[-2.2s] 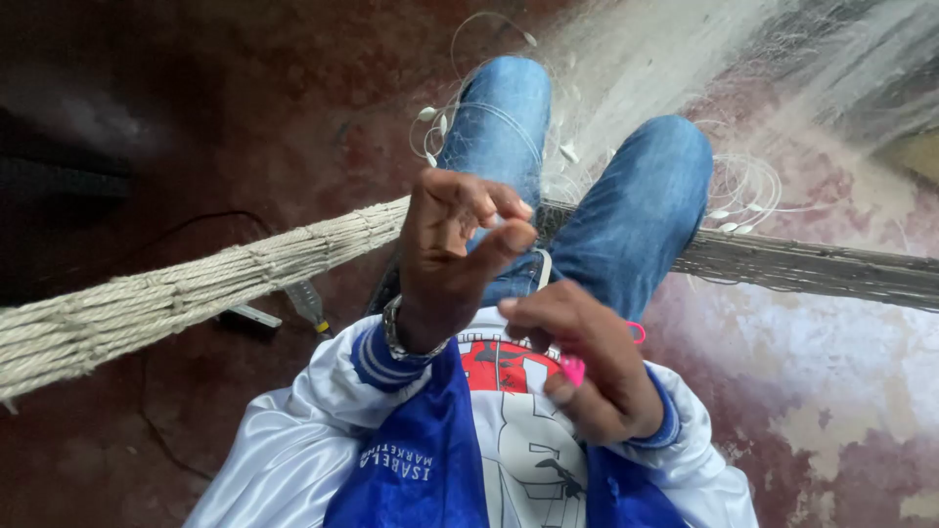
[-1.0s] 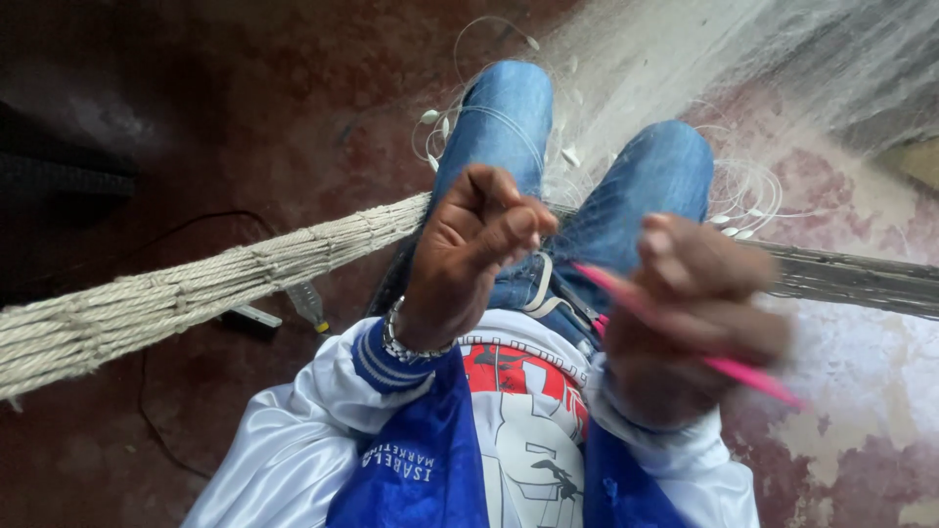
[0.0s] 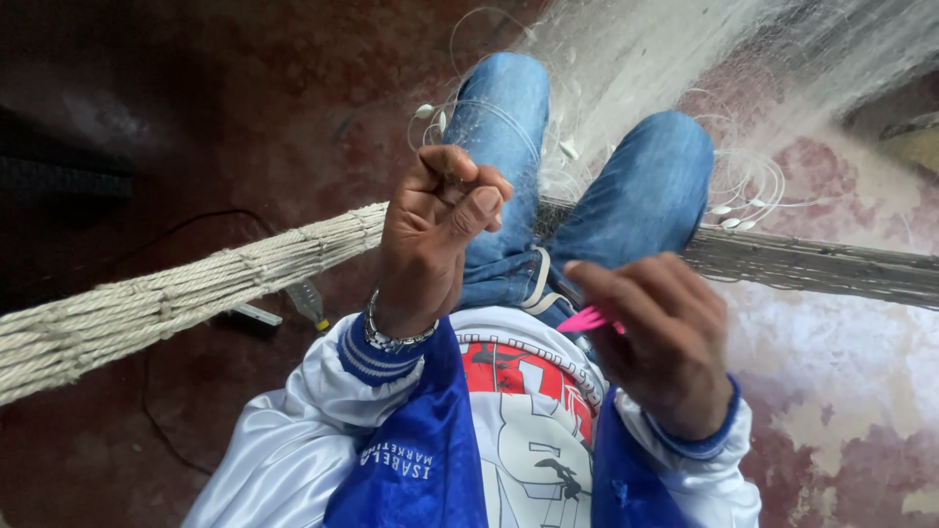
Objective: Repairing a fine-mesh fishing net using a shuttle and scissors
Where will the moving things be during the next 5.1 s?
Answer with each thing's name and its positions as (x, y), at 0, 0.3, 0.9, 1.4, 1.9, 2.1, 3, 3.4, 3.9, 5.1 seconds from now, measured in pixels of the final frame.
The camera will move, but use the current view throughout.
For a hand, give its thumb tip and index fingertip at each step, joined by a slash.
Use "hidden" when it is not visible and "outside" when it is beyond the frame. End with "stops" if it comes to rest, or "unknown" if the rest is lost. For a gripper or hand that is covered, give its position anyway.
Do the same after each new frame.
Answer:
pink netting shuttle: (590, 318) (533, 324) (586, 252) (584, 256) (579, 244) (588, 243) (546, 229) (524, 248) (606, 342) (792, 435)
left hand: (491, 194)/(471, 175) (481, 192)/(465, 175) (467, 188)/(457, 161) (487, 204)/(487, 181) (479, 195)/(468, 177) (487, 203)/(472, 178) (496, 216)/(480, 182) (532, 255)/(507, 201) (492, 205)/(468, 190) (499, 221)/(453, 167)
right hand: (583, 312)/(572, 273) (543, 317)/(522, 285) (574, 242)/(565, 222) (541, 249)/(535, 252) (554, 246)/(542, 244) (596, 252)/(611, 230) (560, 251)/(572, 226) (539, 253)/(536, 227) (586, 331)/(573, 350) (788, 427)/(773, 425)

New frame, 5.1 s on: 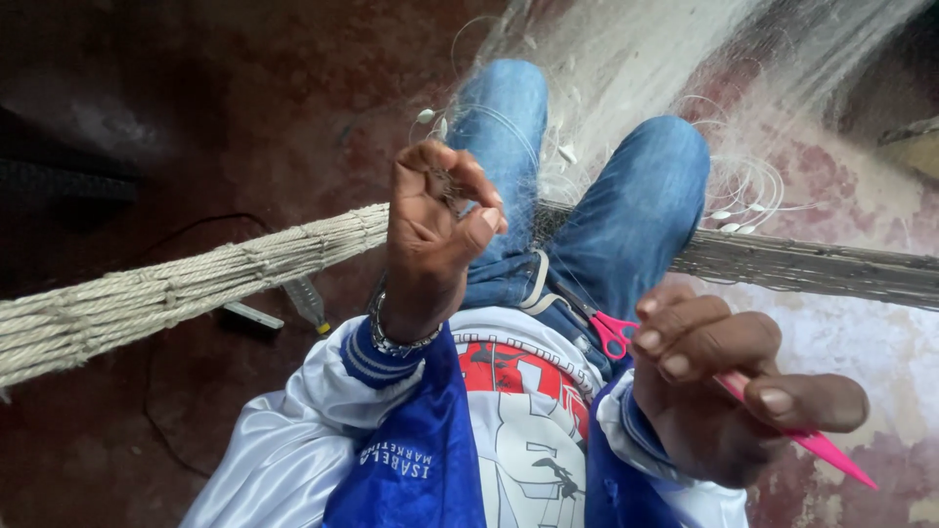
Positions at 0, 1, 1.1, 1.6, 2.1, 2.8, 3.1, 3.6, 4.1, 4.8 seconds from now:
pink netting shuttle: (778, 418) (796, 446) (766, 450) (657, 478) (573, 309) (561, 259) (524, 250) (632, 362) (817, 489) (485, 239)
pink-handled scissors: (605, 326) (605, 326) (605, 326) (605, 326) (605, 326) (605, 326) (605, 326) (605, 326) (605, 326) (601, 296)
white fine-mesh fishing net: (638, 70) (669, 59) (671, 60) (645, 60) (642, 65) stops
left hand: (496, 218)/(452, 165) (499, 216)/(452, 175) (500, 217)/(454, 175) (480, 207)/(467, 193) (487, 215)/(474, 191) (482, 215)/(468, 198) (488, 222)/(478, 205) (522, 245)/(499, 200) (509, 231)/(474, 186) (467, 214)/(459, 174)
right hand: (775, 411)/(759, 409) (778, 445)/(769, 452) (750, 455)/(741, 462) (639, 463)/(609, 462) (574, 318)/(545, 304) (567, 267)/(556, 247) (538, 251)/(537, 239) (558, 307)/(612, 324) (808, 516)/(829, 476) (585, 266)/(589, 257)

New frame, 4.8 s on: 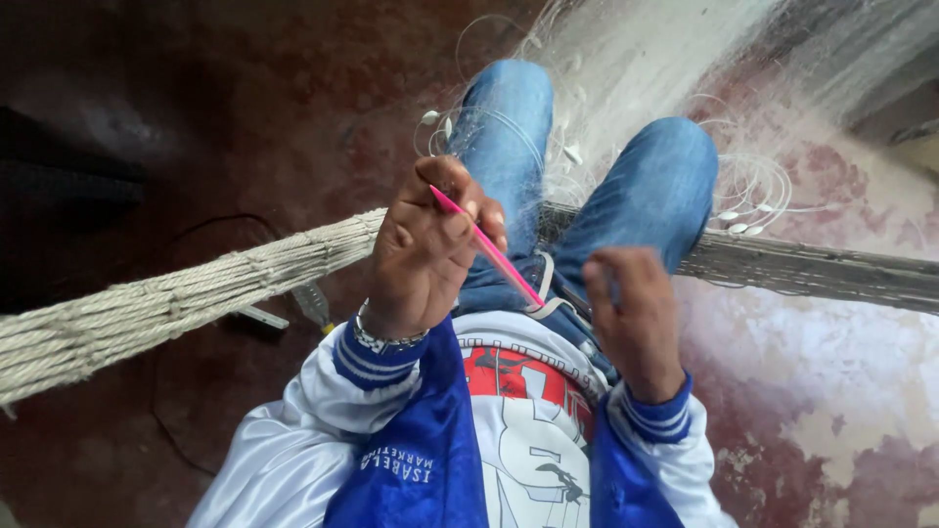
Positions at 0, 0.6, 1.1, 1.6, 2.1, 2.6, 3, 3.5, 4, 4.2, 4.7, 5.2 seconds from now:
pink netting shuttle: (487, 245) (493, 261) (516, 290) (520, 292) (517, 296) (514, 290) (515, 296) (522, 300) (525, 301) (522, 295) (472, 265) (479, 274)
pink-handled scissors: (608, 301) (603, 278) (570, 271) (568, 279) (557, 280) (582, 277) (591, 250) (587, 244) (582, 242) (582, 241) (589, 255) (566, 249)
white fine-mesh fishing net: (643, 70) (642, 72) (660, 81) (654, 79) (648, 77) (646, 76) (654, 77) (657, 79) (656, 79) (656, 78) (650, 77) (647, 77)
left hand: (468, 220)/(460, 179) (475, 233)/(480, 187) (499, 262)/(510, 218) (506, 262)/(515, 220) (504, 261)/(517, 218) (500, 255)/(511, 215) (502, 267)/(503, 231) (509, 272)/(508, 239) (512, 273)/(514, 241) (508, 270)/(508, 242) (449, 226)/(457, 187) (461, 234)/(469, 195)
right hand: (589, 268)/(593, 259) (607, 288)/(599, 263) (572, 274)/(574, 263) (571, 287)/(576, 266) (560, 294)/(564, 264) (586, 279)/(588, 256) (612, 247)/(606, 249) (608, 242)/(605, 246) (603, 245)/(598, 244) (605, 242)/(596, 245) (611, 258)/(600, 252) (592, 256)/(573, 242)

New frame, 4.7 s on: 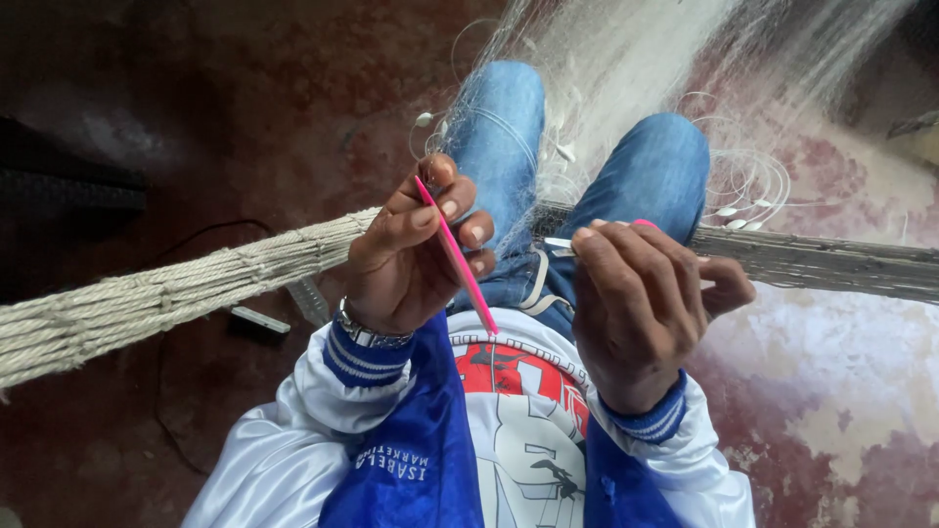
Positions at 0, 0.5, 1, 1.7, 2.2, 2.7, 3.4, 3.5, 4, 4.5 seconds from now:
pink netting shuttle: (456, 255) (463, 264) (467, 266) (462, 262) (465, 274) (498, 294) (525, 296) (523, 296) (517, 291) (454, 221)
pink-handled scissors: (572, 245) (550, 239) (542, 240) (561, 236) (557, 264) (591, 232) (607, 219) (606, 219) (597, 198) hidden
white fine-mesh fishing net: (624, 67) (621, 67) (615, 67) (605, 67) (611, 70) (626, 68) (636, 68) (635, 67) (634, 66) (604, 57)
left hand: (433, 217)/(441, 179) (445, 225)/(453, 187) (446, 226)/(457, 191) (444, 223)/(452, 186) (447, 249)/(448, 216) (493, 275)/(484, 257) (515, 288)/(516, 262) (513, 287)/(514, 261) (506, 280)/(507, 253) (433, 194)/(430, 155)
right hand: (591, 245)/(580, 240) (573, 244)/(554, 231) (562, 235)/(545, 230) (579, 236)/(569, 228) (544, 258)/(543, 256) (580, 212)/(583, 216) (605, 196)/(605, 209) (603, 199)/(605, 209) (602, 199)/(601, 202) (574, 285)/(583, 274)

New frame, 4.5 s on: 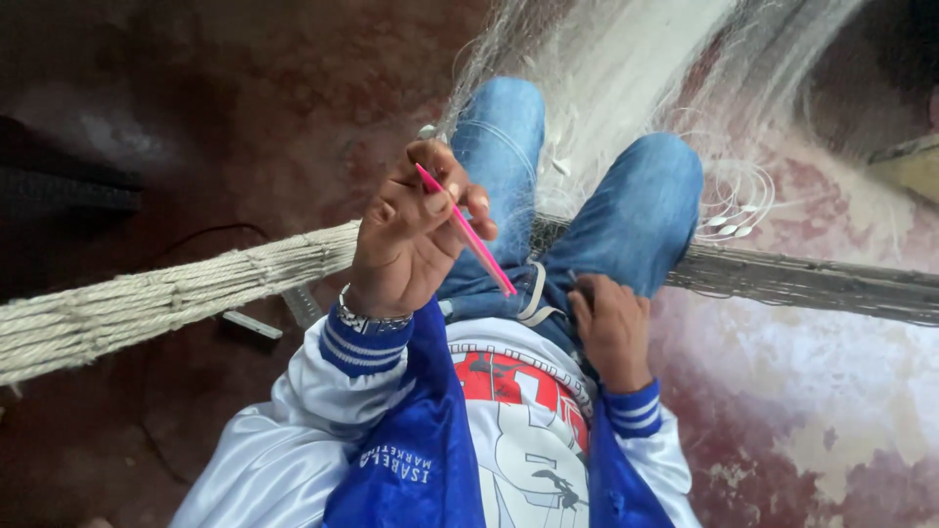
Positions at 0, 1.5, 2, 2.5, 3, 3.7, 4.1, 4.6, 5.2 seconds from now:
pink netting shuttle: (465, 229) (588, 211) (544, 337) (452, 437) (744, 386) (564, 265) (614, 369) (553, 419) (480, 416)
white fine-mesh fishing net: (616, 78) (647, 76) (648, 80) (647, 84) (648, 85) (645, 80) (640, 83) (630, 86) (631, 90)
left hand: (446, 202)/(445, 164) (508, 254)/(472, 216) (524, 264)/(497, 238) (533, 272)/(500, 230) (525, 246)/(499, 215) (535, 262)/(510, 228) (532, 247)/(505, 220) (489, 223)/(462, 205) (493, 230)/(473, 212)
right hand: (573, 297)/(581, 286) (600, 223)/(597, 214) (488, 354)/(561, 325) (480, 443)/(431, 433) (786, 409)/(777, 398) (570, 286)/(584, 241) (584, 334)/(603, 368) (574, 431)/(546, 405) (494, 409)/(481, 403)

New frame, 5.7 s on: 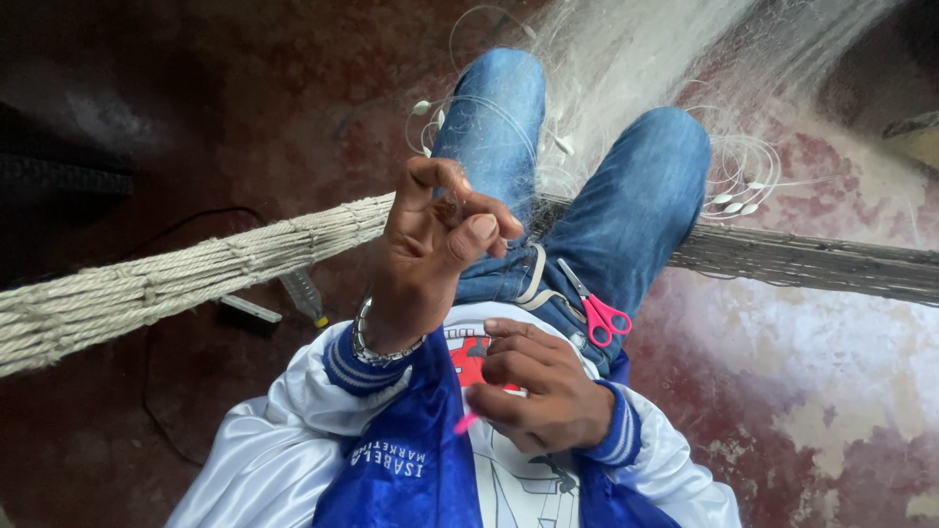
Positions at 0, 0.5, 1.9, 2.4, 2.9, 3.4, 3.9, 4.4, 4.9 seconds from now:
pink netting shuttle: (471, 418) (729, 513) (835, 447) (618, 454) (561, 282) (512, 279) (496, 279) (522, 279) (516, 223)
left hand: (486, 221)/(466, 198) (496, 220)/(450, 204) (490, 229)/(447, 192) (499, 228)/(456, 200) (454, 208)/(444, 174) (443, 148)/(426, 127) (458, 176)/(423, 134) (468, 185)/(435, 144) (476, 197)/(449, 165)
right hand: (483, 404)/(474, 397) (707, 475)/(719, 475) (827, 457)/(806, 452) (612, 457)/(575, 434) (542, 264)/(542, 229) (496, 255)/(500, 251) (484, 249)/(487, 237) (517, 290)/(541, 245) (535, 230)/(533, 216)

